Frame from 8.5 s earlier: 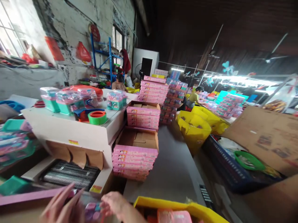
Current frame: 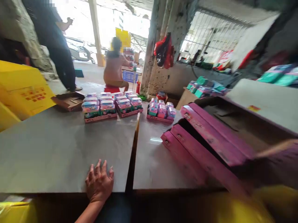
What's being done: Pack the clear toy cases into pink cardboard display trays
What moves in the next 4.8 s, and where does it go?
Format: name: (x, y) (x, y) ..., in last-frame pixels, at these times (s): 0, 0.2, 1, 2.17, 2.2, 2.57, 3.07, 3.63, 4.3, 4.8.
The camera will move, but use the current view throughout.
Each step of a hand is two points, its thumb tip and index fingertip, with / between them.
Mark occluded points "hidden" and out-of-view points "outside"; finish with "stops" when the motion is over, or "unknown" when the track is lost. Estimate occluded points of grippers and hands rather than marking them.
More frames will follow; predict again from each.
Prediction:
pink cardboard display tray: hidden (232, 122) (228, 123) (124, 171) (123, 172) (123, 174) (121, 176) (126, 168) (136, 166) (140, 160)

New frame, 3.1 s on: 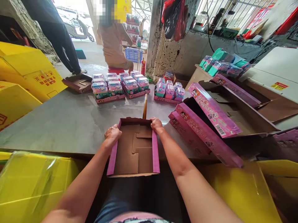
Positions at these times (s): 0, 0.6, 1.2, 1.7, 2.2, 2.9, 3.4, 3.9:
pink cardboard display tray: (134, 147) (138, 142) (146, 141) (149, 136) (148, 138) (141, 144) (149, 136) (154, 135)
left hand: (124, 125)/(119, 129) (126, 124)/(126, 122) (161, 127)/(164, 125) (149, 129)/(146, 119) (133, 136)/(132, 136) unknown
right hand: (152, 123)/(149, 121) (153, 132)/(156, 131) (168, 137)/(164, 138) (169, 135)/(166, 136) (157, 132)/(158, 125) (140, 128)/(142, 125) (155, 148)/(149, 146) (173, 147)/(167, 149)

